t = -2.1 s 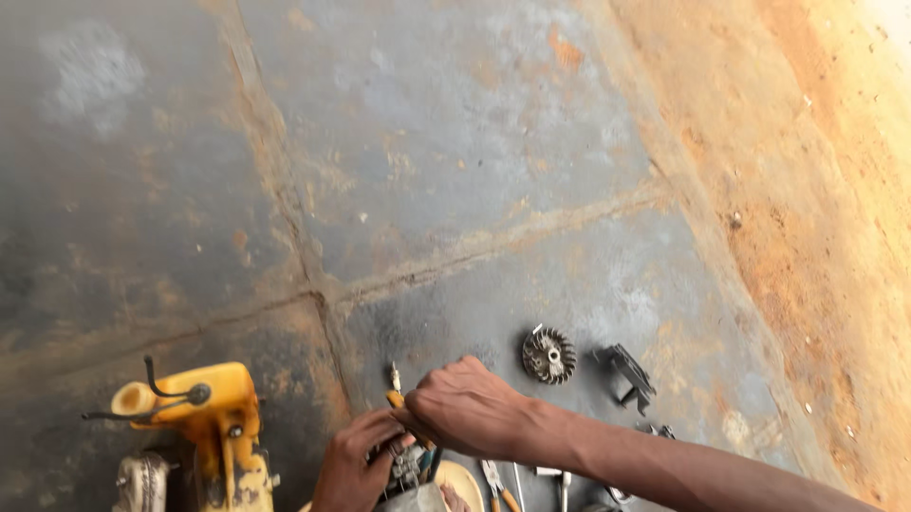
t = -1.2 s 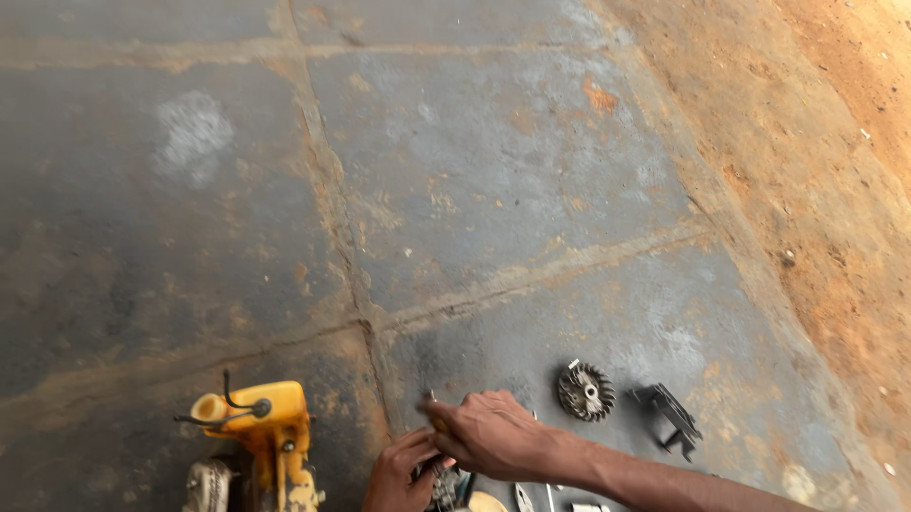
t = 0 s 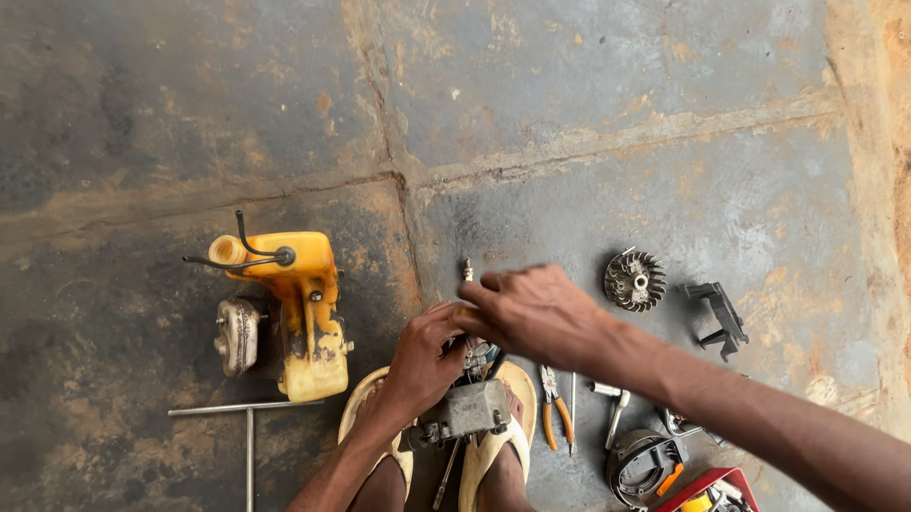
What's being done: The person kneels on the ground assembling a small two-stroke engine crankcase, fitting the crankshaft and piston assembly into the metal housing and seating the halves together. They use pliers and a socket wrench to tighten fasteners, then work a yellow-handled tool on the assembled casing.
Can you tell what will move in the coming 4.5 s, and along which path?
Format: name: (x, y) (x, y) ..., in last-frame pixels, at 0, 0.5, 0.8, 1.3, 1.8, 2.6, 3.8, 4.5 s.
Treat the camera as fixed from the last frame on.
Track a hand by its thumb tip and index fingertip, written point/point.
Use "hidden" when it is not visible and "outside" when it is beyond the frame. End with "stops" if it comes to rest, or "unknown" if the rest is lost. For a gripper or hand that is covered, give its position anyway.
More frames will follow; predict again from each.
yellow-handled T-wrench: (475, 321) (492, 325) (489, 332) (472, 337) (469, 334) (455, 363) (449, 380) (455, 394)
left hand: (472, 336)/(480, 328) (472, 341)/(483, 322) (466, 341)/(478, 321) (463, 337)/(470, 333) (462, 339)/(473, 334) (447, 381)/(457, 357) (428, 393)/(441, 376) (444, 401)/(449, 379)
right hand: (463, 332)/(486, 311) (503, 351)/(466, 310) (499, 351)/(486, 315) (469, 344)/(472, 321) (471, 338)/(481, 318) (478, 380)/(453, 352) (467, 404)/(418, 390) (456, 405)/(457, 375)

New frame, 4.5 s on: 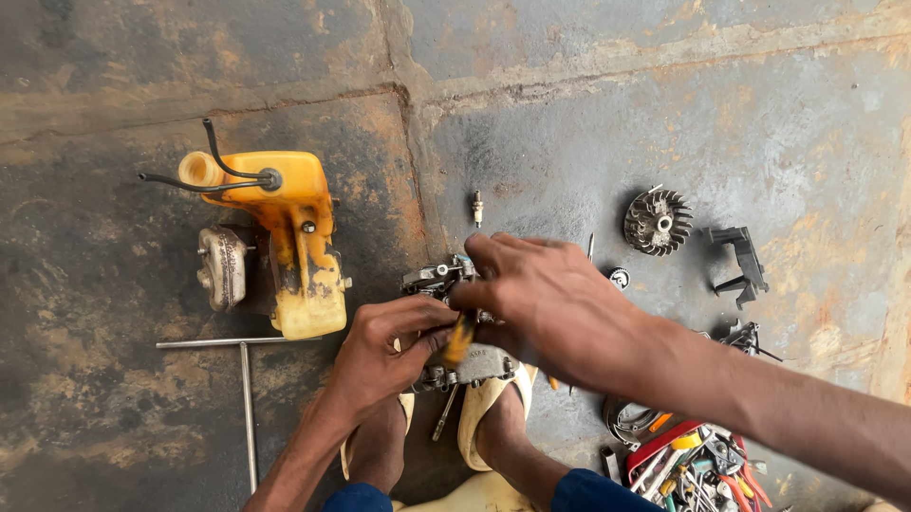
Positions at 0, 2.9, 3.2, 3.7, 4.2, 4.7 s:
yellow-handled T-wrench: (461, 334) (382, 219) (372, 280) (411, 309) (410, 319) (397, 313)
metal engine crankcase assembly: (458, 331) (468, 303) (422, 324) stops
left hand: (447, 340)/(453, 318) (410, 301)/(402, 295) (393, 305)/(378, 301) (411, 314)/(404, 310) (414, 317)/(408, 302) (407, 321)/(417, 294)
right hand: (463, 348)/(465, 316) (386, 260)/(344, 198) (418, 326)/(400, 312) (417, 313)/(384, 258) (416, 311)/(440, 307) (428, 330)/(387, 298)

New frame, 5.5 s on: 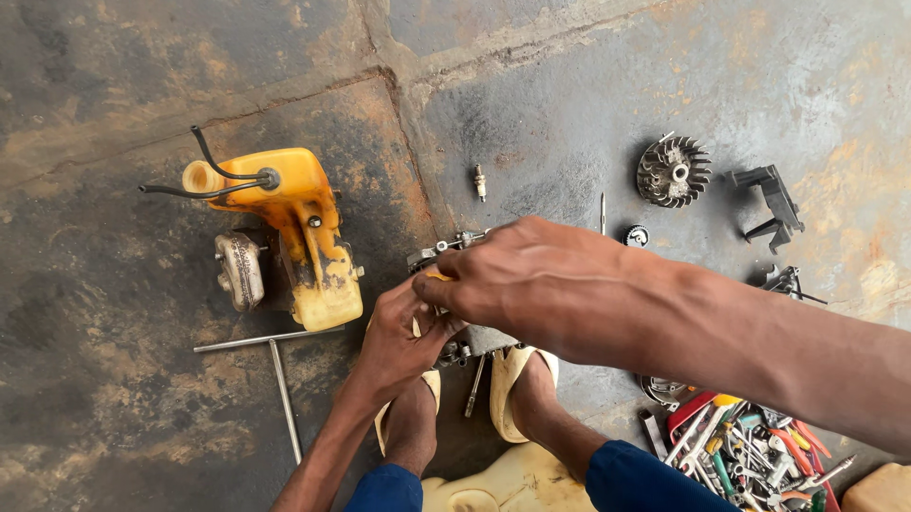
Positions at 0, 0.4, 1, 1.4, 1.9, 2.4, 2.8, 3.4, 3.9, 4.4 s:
yellow-handled T-wrench: (443, 284) (462, 297) (462, 289) (463, 294) (446, 306) (440, 285) (446, 289) (458, 296) (461, 298) (448, 320)
metal engine crankcase assembly: (470, 310) (470, 310) (470, 310) (470, 310) (470, 310) (470, 310) (485, 312) (508, 315) (508, 311) (480, 323)
left hand: (460, 315)/(455, 303) (457, 308)/(464, 287) (457, 308)/(464, 286) (460, 308)/(469, 291) (462, 302)/(469, 281) (483, 278)/(473, 248) (493, 283)/(474, 233) (486, 288)/(456, 215) (491, 268)/(480, 191) (496, 356)/(460, 239)
right hand: (481, 302)/(446, 283) (486, 285)/(428, 261) (468, 302)/(477, 277) (479, 287)/(442, 262) (481, 307)/(474, 295) (493, 311)/(492, 305) (438, 338)/(412, 315) (439, 365)/(379, 309) (472, 343)/(402, 309) (447, 350)/(439, 296)

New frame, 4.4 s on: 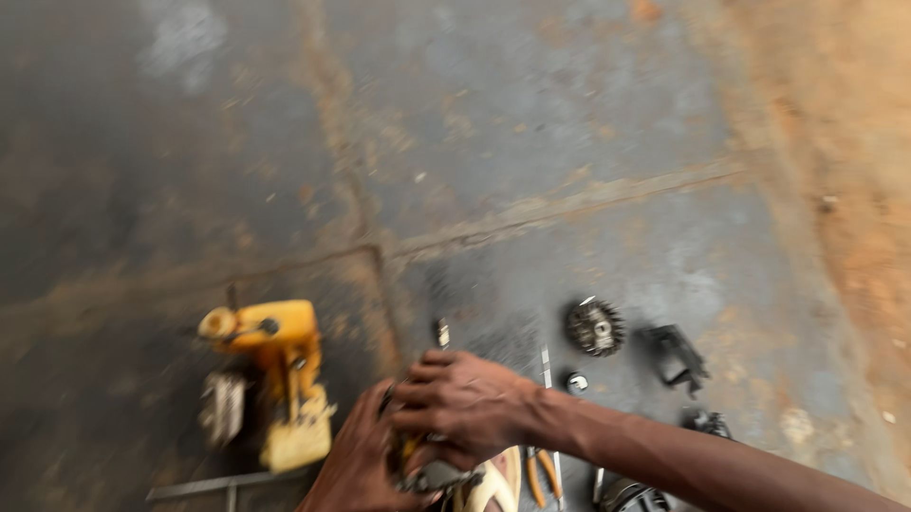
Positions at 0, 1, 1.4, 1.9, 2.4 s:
yellow-handled T-wrench: (408, 447) (402, 450) (396, 435) (386, 437) (382, 433)
metal engine crankcase assembly: (437, 457) (435, 446) (424, 449) (429, 445) (419, 449)
left hand: (449, 489)/(422, 380) (435, 511)/(415, 380) (435, 503)/(408, 390) (440, 510)/(421, 375) (444, 502)/(428, 373)
right hand: (405, 472)/(402, 426) (386, 487)/(397, 496) (373, 463)/(379, 438) (337, 488)/(356, 498) (344, 462)/(331, 435)

